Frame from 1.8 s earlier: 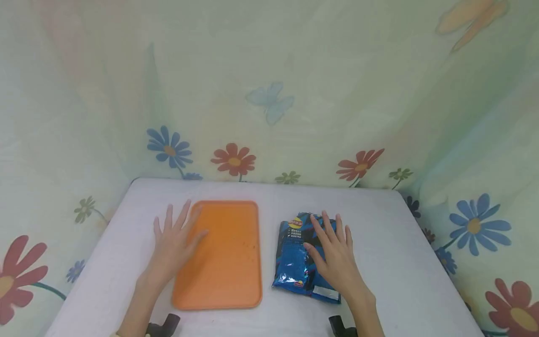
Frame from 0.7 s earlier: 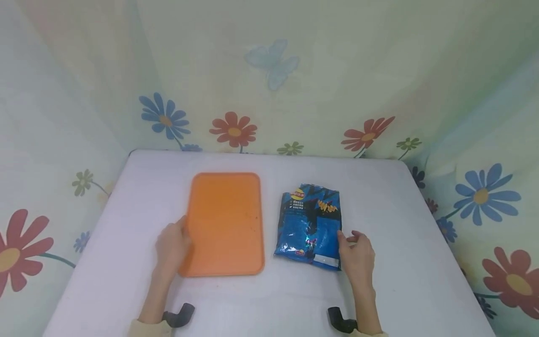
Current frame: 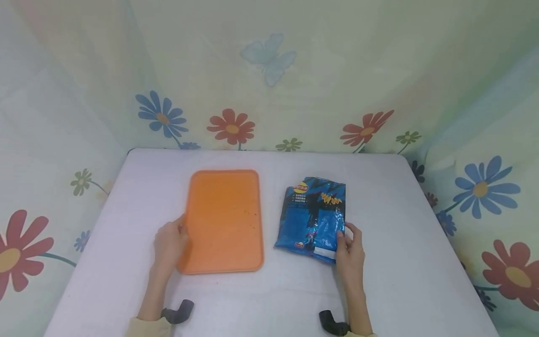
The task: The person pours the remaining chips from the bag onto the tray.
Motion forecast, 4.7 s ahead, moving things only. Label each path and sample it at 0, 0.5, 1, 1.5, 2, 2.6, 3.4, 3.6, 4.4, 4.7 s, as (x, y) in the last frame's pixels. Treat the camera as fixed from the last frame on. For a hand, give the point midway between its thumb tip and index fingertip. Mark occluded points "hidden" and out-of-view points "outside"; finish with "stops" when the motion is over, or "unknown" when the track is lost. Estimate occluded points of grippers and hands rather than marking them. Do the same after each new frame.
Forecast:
blue chip bag: (312, 220) (305, 219) (308, 215) (302, 203) (273, 194) (256, 200) (247, 198) (250, 201) (256, 205) (254, 206)
right hand: (354, 227) (332, 231) (336, 231) (332, 222) (307, 214) (286, 210) (275, 214) (277, 212) (284, 212) (283, 212)

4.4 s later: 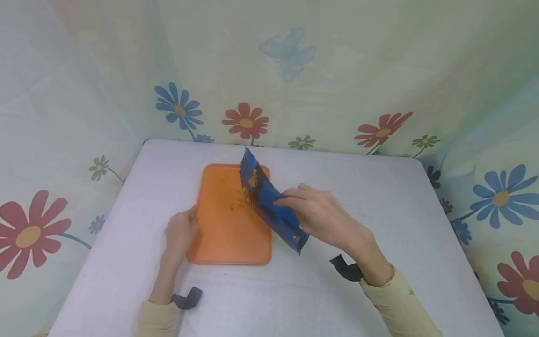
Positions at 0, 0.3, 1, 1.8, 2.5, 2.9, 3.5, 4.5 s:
blue chip bag: (269, 201) (268, 202) (269, 200) (266, 202) (262, 205) (259, 207) stops
right hand: (297, 210) (296, 209) (297, 209) (294, 212) (288, 212) (283, 212) stops

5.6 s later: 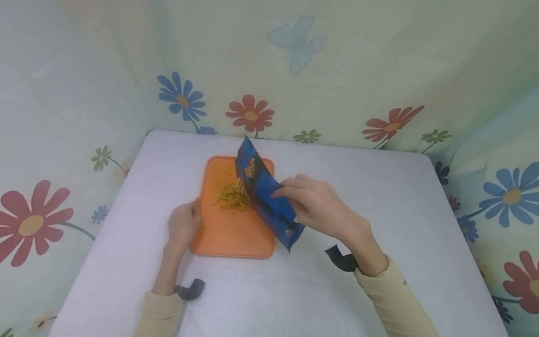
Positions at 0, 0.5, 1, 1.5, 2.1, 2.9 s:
blue chip bag: (266, 195) (270, 197) (275, 198) (287, 201) (326, 197) (376, 206)
right hand: (292, 201) (296, 201) (301, 207) (315, 212) (352, 211) (393, 216)

